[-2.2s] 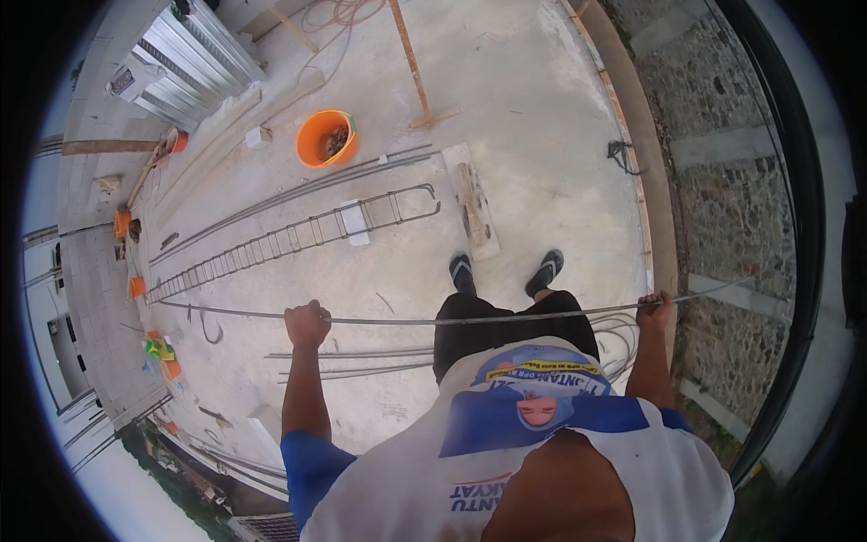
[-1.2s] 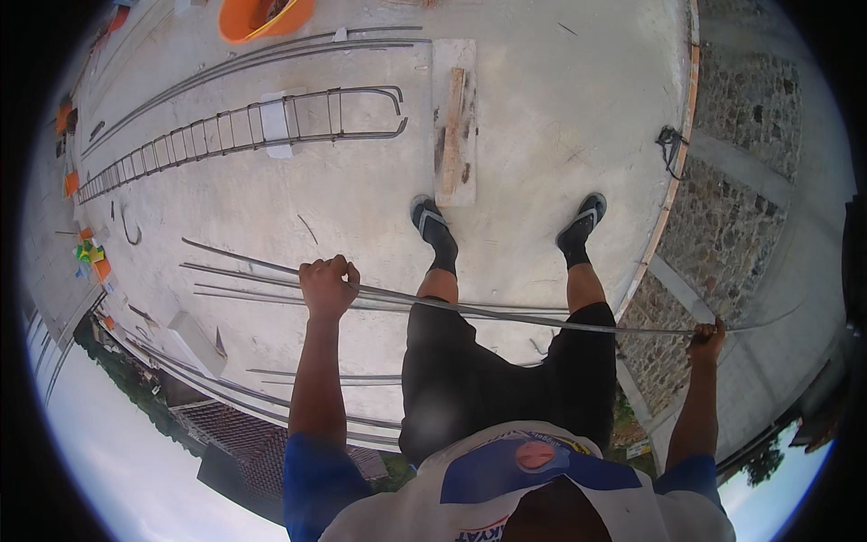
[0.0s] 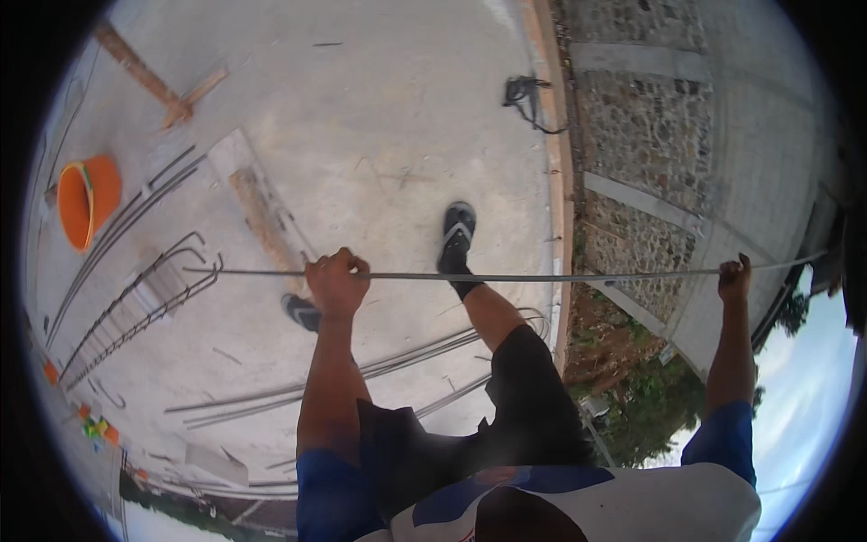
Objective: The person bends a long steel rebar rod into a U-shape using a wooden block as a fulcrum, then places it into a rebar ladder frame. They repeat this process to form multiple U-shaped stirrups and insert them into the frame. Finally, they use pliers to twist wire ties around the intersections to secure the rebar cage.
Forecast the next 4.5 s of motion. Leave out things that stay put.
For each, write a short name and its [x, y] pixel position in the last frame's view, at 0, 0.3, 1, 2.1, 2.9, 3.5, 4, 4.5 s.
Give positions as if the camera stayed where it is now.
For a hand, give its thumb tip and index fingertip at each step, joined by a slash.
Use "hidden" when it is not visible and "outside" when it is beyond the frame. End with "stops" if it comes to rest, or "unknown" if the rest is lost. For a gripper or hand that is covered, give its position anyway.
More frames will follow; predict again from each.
long straight steel rebar rod: [569, 278] [645, 267] [489, 244] [436, 234] [355, 239] [306, 226] [257, 221] [218, 242]
left hand: [354, 260]/[351, 268] [333, 249]/[327, 255] [315, 247]/[312, 252] [306, 255]/[300, 252] [458, 221]/[452, 213] [401, 200]/[397, 201] [354, 194]/[352, 190] [374, 189]/[367, 189]
right hand: [741, 254]/[738, 266] [723, 248]/[722, 258] [681, 221]/[677, 220] [614, 184]/[611, 190] [493, 194]/[493, 202] [530, 161]/[532, 142] [471, 144]/[486, 142] [404, 175]/[407, 168]

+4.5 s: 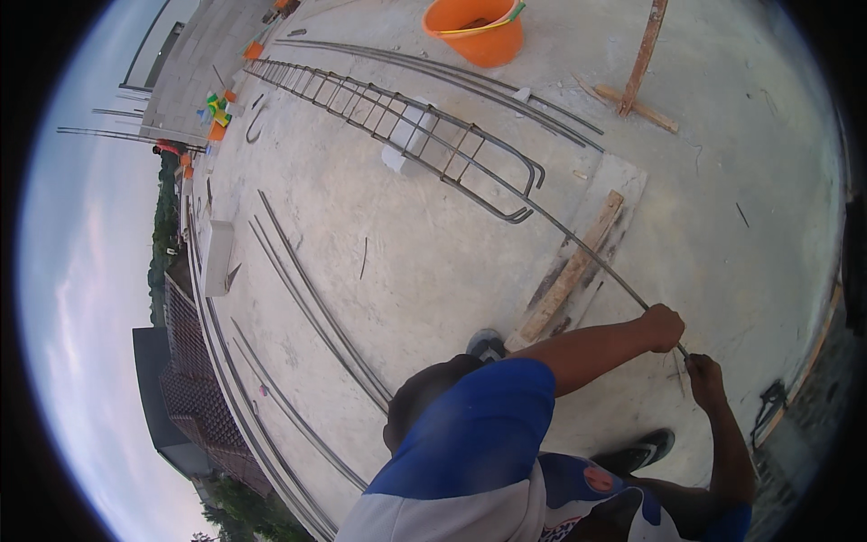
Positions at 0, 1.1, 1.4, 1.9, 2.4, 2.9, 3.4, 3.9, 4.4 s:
long straight steel rebar rod: [515, 192] [472, 167] [458, 160] [448, 146] [422, 132] [422, 135] [415, 139] [409, 130] [413, 130]
left hand: [667, 345]/[661, 338] [605, 286]/[603, 281] [611, 294]/[613, 289] [637, 299]/[631, 289] [638, 297]/[634, 287] [634, 299]/[633, 290] [631, 300]/[629, 291] [640, 292]/[643, 274] [640, 304]/[636, 289]
right hand: [689, 364]/[691, 361] [697, 362]/[700, 379] [689, 357]/[692, 372] [693, 356]/[695, 362] [663, 320]/[668, 313] [681, 346]/[690, 348] [708, 372]/[710, 378] [678, 345]/[695, 303] [709, 375]/[711, 377]

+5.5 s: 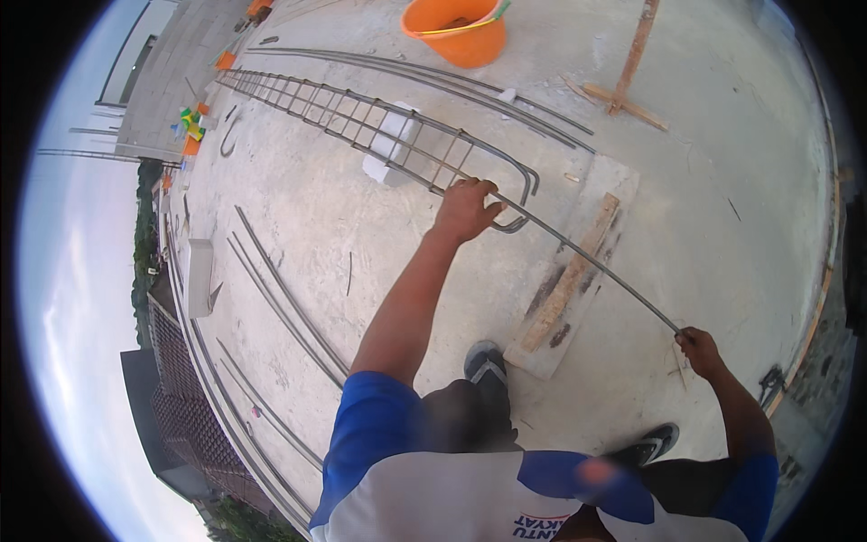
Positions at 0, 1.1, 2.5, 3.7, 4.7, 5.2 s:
long straight steel rebar rod: [400, 141] [361, 120] [337, 117] stops
long straight steel rebar rod: [409, 77] [409, 77] [409, 77] [409, 77] [394, 77] [371, 77]
left hand: [499, 206]/[492, 190] [511, 222]/[502, 228] [512, 205]/[502, 200] [505, 201]/[507, 195] [511, 202]/[509, 196] [504, 195]/[502, 189]
right hand: [679, 339]/[679, 340] [633, 269]/[634, 266] [525, 225]/[525, 227] [599, 166]/[602, 147] [591, 163]/[595, 154] [569, 159]/[581, 166]

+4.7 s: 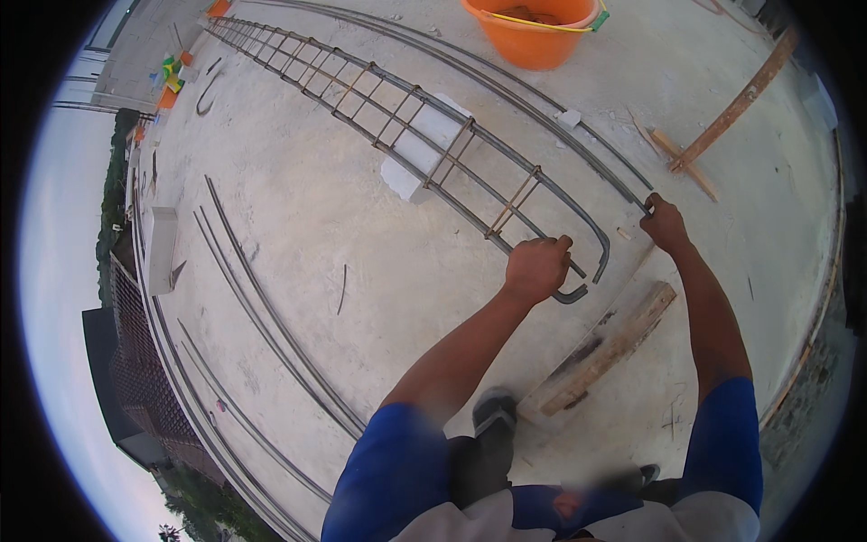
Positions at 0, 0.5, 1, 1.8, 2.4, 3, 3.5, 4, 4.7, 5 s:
long straight steel rebar rod: [433, 51] [415, 52] [472, 81] [718, 296] [726, 387] [722, 398] [730, 398] [745, 400] [671, 463] [702, 502]
left hand: [569, 257]/[567, 246] [563, 247]/[560, 237] [566, 253]/[561, 243] [655, 268]/[647, 259] [661, 287]/[652, 280] [668, 315]/[663, 304] [682, 339]/[679, 331] [706, 378]/[703, 371] [649, 234]/[641, 232] [692, 395]/[691, 401]
right hand: [648, 220]/[653, 210] [661, 243]/[664, 247] [688, 286]/[688, 292] [735, 485]/[744, 480] [736, 476]/[739, 477] [731, 475]/[733, 475] [724, 463]/[726, 464] [724, 445]/[724, 453] [700, 515]/[699, 522] outside

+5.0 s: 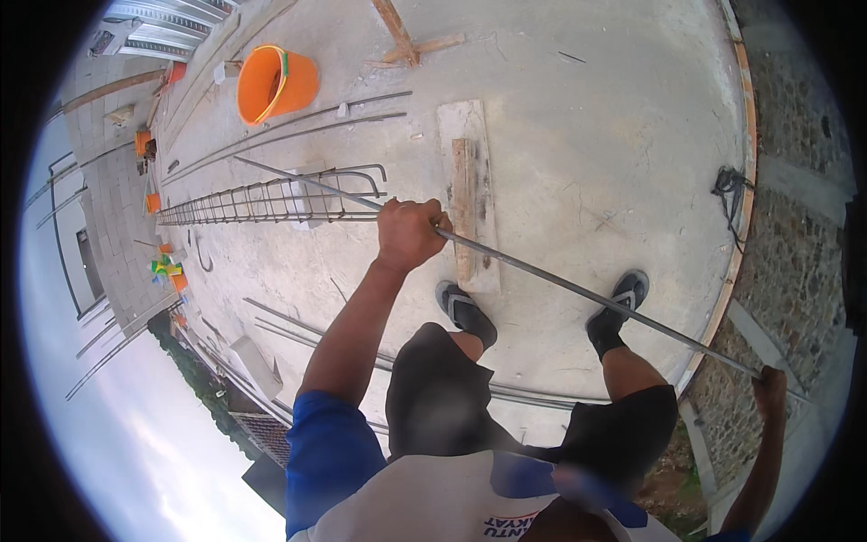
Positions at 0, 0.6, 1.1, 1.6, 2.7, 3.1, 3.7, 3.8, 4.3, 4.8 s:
long straight steel rebar rod: [589, 294] [649, 353] [638, 315] [594, 264] [478, 216] [449, 200] [391, 202] [382, 205] [353, 206] [346, 204]
left hand: [441, 220]/[432, 226] [562, 291]/[554, 291] [538, 269]/[536, 267] [488, 238]/[488, 233] [624, 236]/[621, 232] [558, 213]/[553, 206] [537, 202]/[534, 196] [517, 200]/[515, 194] [520, 210]/[518, 203] [506, 201]/[506, 195]
right hand: [759, 372]/[764, 384] [786, 414]/[786, 422] [784, 367]/[786, 377] [755, 303]/[762, 309] [648, 233]/[660, 234] [700, 230]/[706, 232] [622, 210]/[633, 206] [638, 209]/[649, 207] [575, 216]/[587, 210] [651, 222]/[666, 219]

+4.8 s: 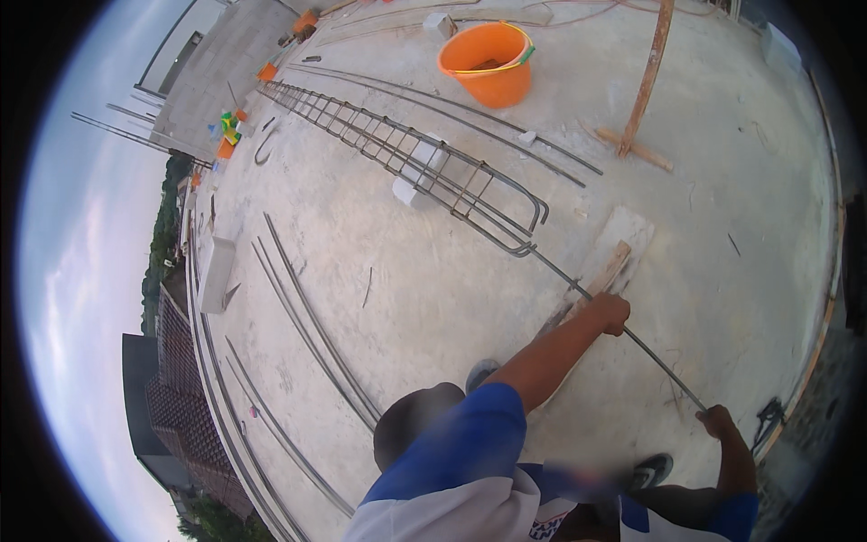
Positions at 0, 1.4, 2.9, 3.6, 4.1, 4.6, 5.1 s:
long straight steel rebar rod: [481, 209] [442, 190] [454, 182] [432, 175] [368, 144] [368, 144] [435, 178]
left hand: [609, 326]/[610, 321] [603, 312]/[592, 303] [673, 248]/[663, 237] [482, 227]/[480, 220] [471, 245]/[471, 241] [522, 383]/[528, 375] [588, 478]/[589, 476]
right hand: [695, 418]/[706, 422] [697, 407]/[709, 412] [690, 343]/[702, 323] [630, 323]/[637, 330] [608, 319]/[615, 307] [604, 345]/[611, 345] [503, 228]/[507, 231]

